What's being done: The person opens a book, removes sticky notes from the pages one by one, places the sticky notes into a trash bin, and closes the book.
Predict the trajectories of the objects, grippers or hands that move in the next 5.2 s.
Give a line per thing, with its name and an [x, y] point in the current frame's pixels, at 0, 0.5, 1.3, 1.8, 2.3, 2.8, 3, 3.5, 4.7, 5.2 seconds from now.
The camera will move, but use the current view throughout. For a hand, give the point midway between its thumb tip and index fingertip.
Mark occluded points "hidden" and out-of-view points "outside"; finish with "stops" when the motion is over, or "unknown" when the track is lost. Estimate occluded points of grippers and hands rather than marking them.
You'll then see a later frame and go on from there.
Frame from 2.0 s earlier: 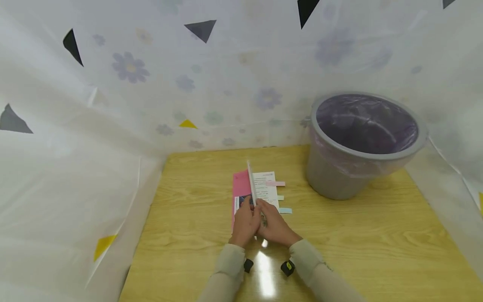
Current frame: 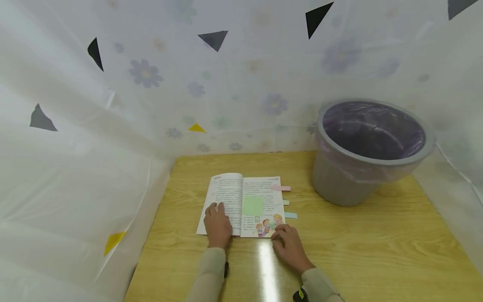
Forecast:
left hand: [227, 210] [245, 216] stops
right hand: [275, 241] [275, 241] [275, 231] [263, 220] [256, 203] [258, 202] stops

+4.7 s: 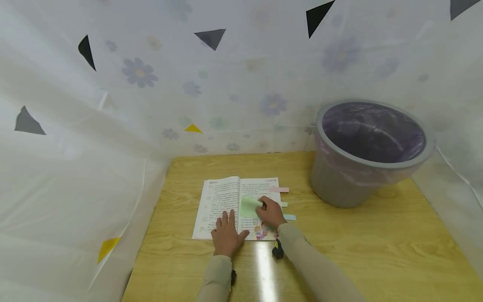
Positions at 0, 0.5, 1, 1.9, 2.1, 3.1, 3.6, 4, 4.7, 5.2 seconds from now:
green square sticky note: [251, 207] [250, 207] [251, 207] [254, 194] [255, 184] [375, 145] [367, 149] [366, 152] hidden hidden
right hand: [259, 207] [259, 206] [260, 204] [264, 190] [268, 182] [401, 150] [392, 151] [389, 153] [389, 155] [352, 174]

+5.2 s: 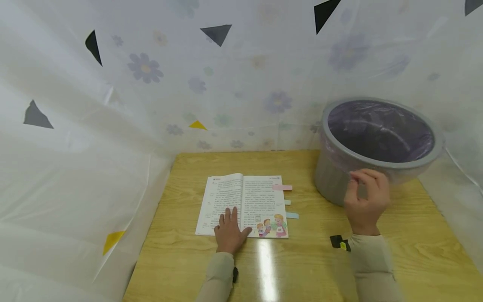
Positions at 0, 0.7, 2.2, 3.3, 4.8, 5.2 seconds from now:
pink sticky strip: [282, 187] [282, 187] [282, 186] [283, 187] [306, 153] [367, 122]
right hand: [358, 174] [303, 195] [292, 189] [293, 190] [321, 157] [383, 132]

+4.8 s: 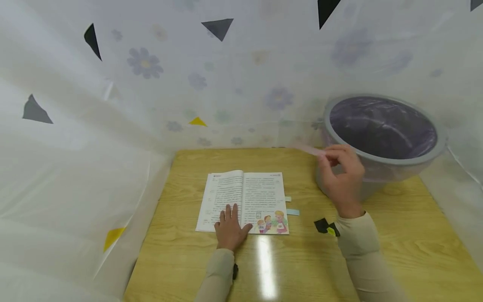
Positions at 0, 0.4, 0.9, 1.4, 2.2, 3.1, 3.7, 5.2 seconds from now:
pink sticky strip: [308, 149] [370, 118] [385, 118] [384, 125] [376, 143] hidden hidden hidden
right hand: [323, 154] [386, 128] [402, 128] [404, 131] [402, 134] [359, 148] [297, 181] [288, 196]

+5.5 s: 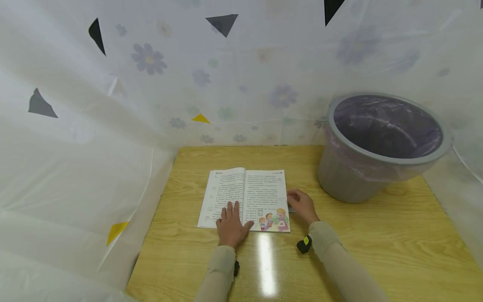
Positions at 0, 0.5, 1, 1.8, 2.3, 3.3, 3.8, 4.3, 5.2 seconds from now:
right hand: [290, 194] [287, 193] [278, 197] [255, 213] [259, 222] [262, 233] [260, 231] [260, 209] [260, 198]

